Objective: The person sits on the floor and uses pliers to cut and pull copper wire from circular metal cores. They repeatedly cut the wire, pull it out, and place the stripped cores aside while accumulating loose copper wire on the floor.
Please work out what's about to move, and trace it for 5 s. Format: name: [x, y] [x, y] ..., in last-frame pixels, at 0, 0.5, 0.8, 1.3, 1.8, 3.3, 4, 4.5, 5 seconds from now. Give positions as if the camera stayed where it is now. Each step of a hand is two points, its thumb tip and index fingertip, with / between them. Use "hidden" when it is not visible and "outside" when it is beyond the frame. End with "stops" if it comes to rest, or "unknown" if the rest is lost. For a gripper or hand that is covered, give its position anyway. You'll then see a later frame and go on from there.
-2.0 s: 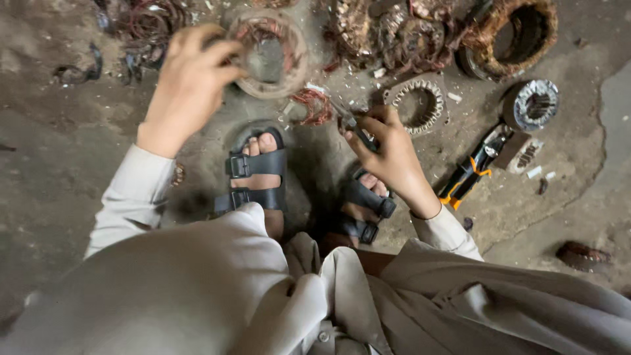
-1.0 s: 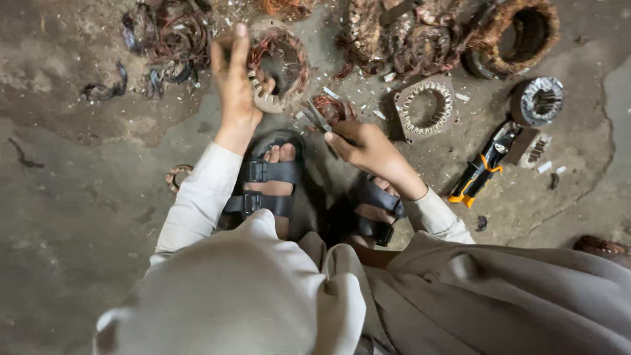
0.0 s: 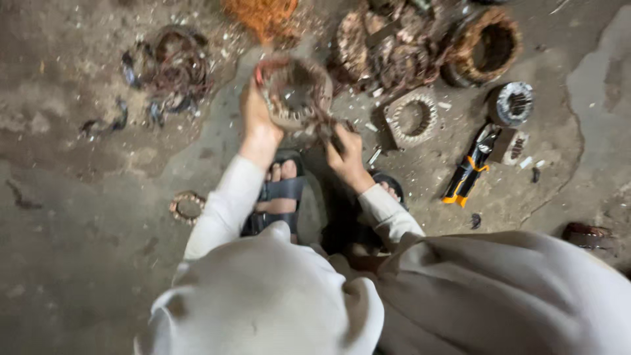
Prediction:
round metal stator core with copper windings: [294, 93] [255, 62] [274, 80] [292, 87] [272, 77] [289, 133] [303, 85] [307, 112] [296, 115]
long-nose pliers with green grip: [330, 131] [324, 112] [316, 117] [331, 111] [321, 131] [338, 132] [343, 125] [346, 142] [336, 138]
left hand: [245, 59]/[252, 58] [231, 33]/[206, 52] [264, 58]/[241, 73] [259, 51]/[259, 52] [210, 70]/[229, 32] [272, 143]/[262, 96] [275, 47]/[280, 38] [274, 47]/[252, 28] [265, 71]/[267, 68]
right hand: [323, 134]/[323, 126] [319, 117]/[337, 122] [316, 127]/[328, 127] [336, 122]/[344, 122] [310, 139]/[316, 140] [331, 137]/[333, 127] [330, 120]/[332, 113] [333, 123]/[342, 120] [336, 135]/[336, 123]

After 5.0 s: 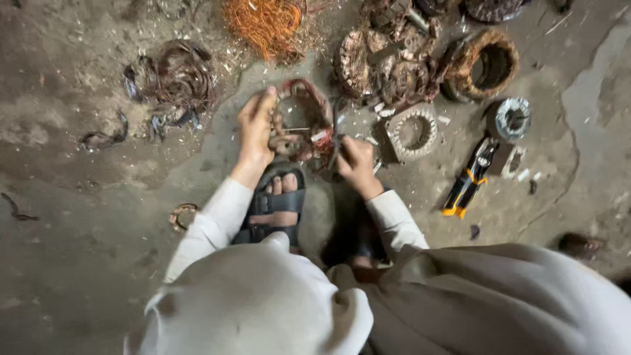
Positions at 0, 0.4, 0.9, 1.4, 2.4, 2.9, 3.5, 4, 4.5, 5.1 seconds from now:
round metal stator core with copper windings: [300, 118] [277, 68] [299, 104] [287, 114] [304, 93] [322, 103] [306, 66] [316, 96] [306, 99] [302, 113]
long-nose pliers with green grip: [336, 143] [368, 125] [326, 129] [340, 138] [354, 126] [368, 136] [356, 124] [359, 125] [328, 133] [341, 146]
left hand: [273, 73]/[275, 72] [267, 61]/[260, 31] [318, 67]/[315, 49] [292, 67]/[288, 61] [299, 71]/[298, 75] [325, 45]/[318, 37] [299, 73]/[293, 35] [319, 104]/[315, 61] [307, 88]/[305, 58] [277, 66]/[284, 59]
right hand: [337, 141]/[337, 129] [355, 129]/[367, 128] [323, 133]/[327, 124] [332, 134]/[339, 136] [342, 127]/[334, 117] [350, 129]/[349, 123] [351, 126]/[359, 127] [345, 122]/[343, 111] [334, 138]/[335, 127] [331, 146]/[334, 132]

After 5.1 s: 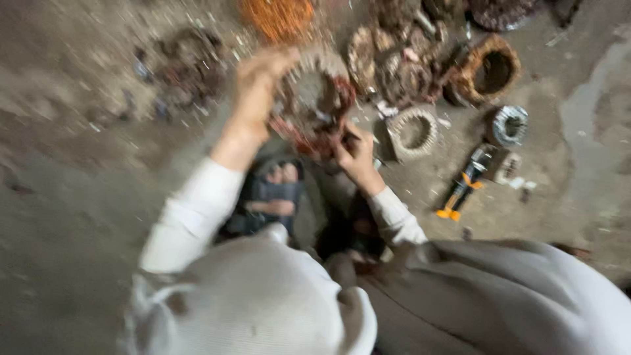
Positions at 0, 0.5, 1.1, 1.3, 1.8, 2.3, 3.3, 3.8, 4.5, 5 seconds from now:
round metal stator core with copper windings: [312, 97] [325, 55] [336, 91] [323, 88] [306, 78] [315, 92] [281, 65] [270, 69] [271, 67] [269, 59]
long-nose pliers with green grip: [347, 136] [352, 121] [369, 128] [354, 126] [352, 121] [354, 134] [349, 111] [315, 110] [309, 131] [307, 116]
left hand: [291, 45]/[298, 40] [293, 21]/[314, 14] [330, 103]/[328, 53] [325, 83]/[318, 44] [268, 34]/[286, 34] [279, 24]/[296, 31] [232, 33]/[240, 34] [286, 112]/[259, 56] [284, 108]/[275, 78] [280, 107]/[265, 95]
right hand: [337, 135]/[341, 121] [342, 117]/[350, 122] [365, 127]/[364, 116] [348, 127]/[354, 125] [346, 124]/[350, 121] [343, 127]/[347, 124] [344, 126]/[353, 120] [338, 143]/[333, 126] [323, 159]/[304, 152] [311, 140]/[296, 131]

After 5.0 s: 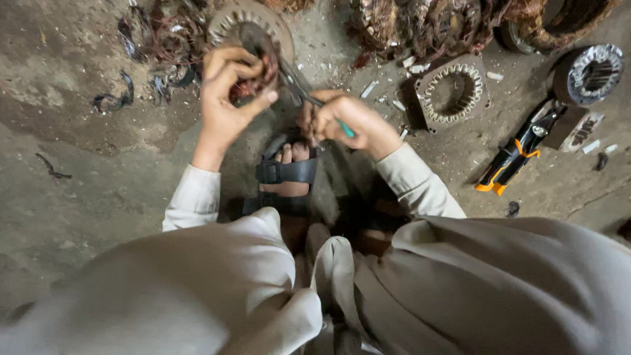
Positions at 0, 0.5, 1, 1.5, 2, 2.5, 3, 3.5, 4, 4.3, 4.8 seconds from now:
round metal stator core with copper windings: [250, 41] [245, 37] [256, 20] [268, 4] [389, 134] [401, 144] [404, 154] [404, 155] [405, 162] [396, 166] [411, 163]
long-nose pliers with green grip: [308, 101] [309, 79] [306, 69] [314, 35] [422, 164] [430, 163] [439, 152] [430, 164] [420, 162] [423, 180] [430, 162]
left hand: [273, 97]/[253, 86] [284, 90]/[251, 65] [285, 77]/[256, 53] [294, 35]/outside [404, 172]/[414, 98] [409, 166]/[416, 127] [402, 164]/[415, 136] [408, 160]/[422, 128] [407, 160]/[422, 135] [406, 158]/[418, 137] [408, 145]/[423, 125]
right hand: [314, 129]/[297, 119] [326, 110]/[323, 94] [316, 105]/[301, 78] [326, 72]/[328, 50] [425, 192]/[431, 183] [430, 198]/[416, 187] [450, 172]/[430, 176] [438, 192]/[429, 169] [432, 187]/[436, 179] [431, 204]/[428, 179] [441, 178]/[447, 171]

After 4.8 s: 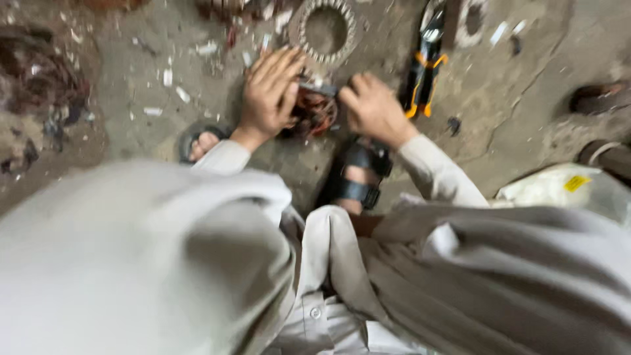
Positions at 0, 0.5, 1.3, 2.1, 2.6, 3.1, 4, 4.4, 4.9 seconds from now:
round metal stator core with copper windings: [301, 99] [293, 108] [293, 114] [284, 79] [299, 84] [289, 89] [310, 73] [320, 81] [306, 75]
long-nose pliers with green grip: [330, 93] [331, 120] [352, 139] [339, 134] [329, 114] [339, 104] [349, 86] [360, 103] [352, 97]
left hand: [291, 83]/[298, 57] [269, 67]/[274, 89] [278, 46]/[273, 48] [278, 85]/[270, 56] [307, 99]/[298, 81] [301, 93]/[284, 49] [319, 65]/[321, 20] [329, 74]/[331, 28] [301, 76]/[312, 35]
right hand: [350, 104]/[349, 93] [357, 145]/[339, 135] [361, 155]/[351, 139] [372, 172]/[343, 156] [341, 139]/[327, 121] [337, 117]/[336, 104] [359, 95]/[366, 84] [365, 119]/[379, 97] [353, 127]/[352, 106]

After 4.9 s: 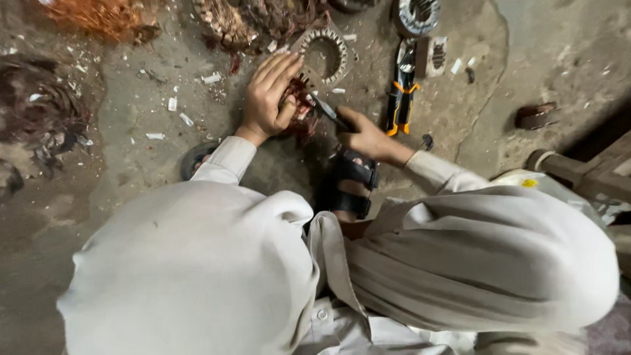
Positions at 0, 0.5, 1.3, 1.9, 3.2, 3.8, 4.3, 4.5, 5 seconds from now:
round metal stator core with copper windings: [293, 94] [292, 85] [286, 89] [287, 85] [286, 89] [285, 85] stops
long-nose pliers with green grip: [332, 114] [338, 105] [338, 122] [345, 108] [332, 111] [337, 110] [323, 108] [335, 120] [330, 127]
left hand: [289, 95]/[297, 60] [287, 63]/[291, 39] [306, 120]/[295, 58] [308, 110]/[291, 70] [296, 105]/[286, 79] [294, 102]/[287, 72] [295, 100]/[286, 71] [308, 112]/[289, 65] [298, 120]/[287, 77]
right hand: [334, 140]/[333, 122] [349, 122]/[353, 108] [359, 138]/[347, 137] [364, 119]/[355, 123] [346, 121]/[346, 101] [351, 121]/[333, 118] [341, 109]/[336, 93] [356, 134]/[361, 116] [347, 148]/[334, 136]

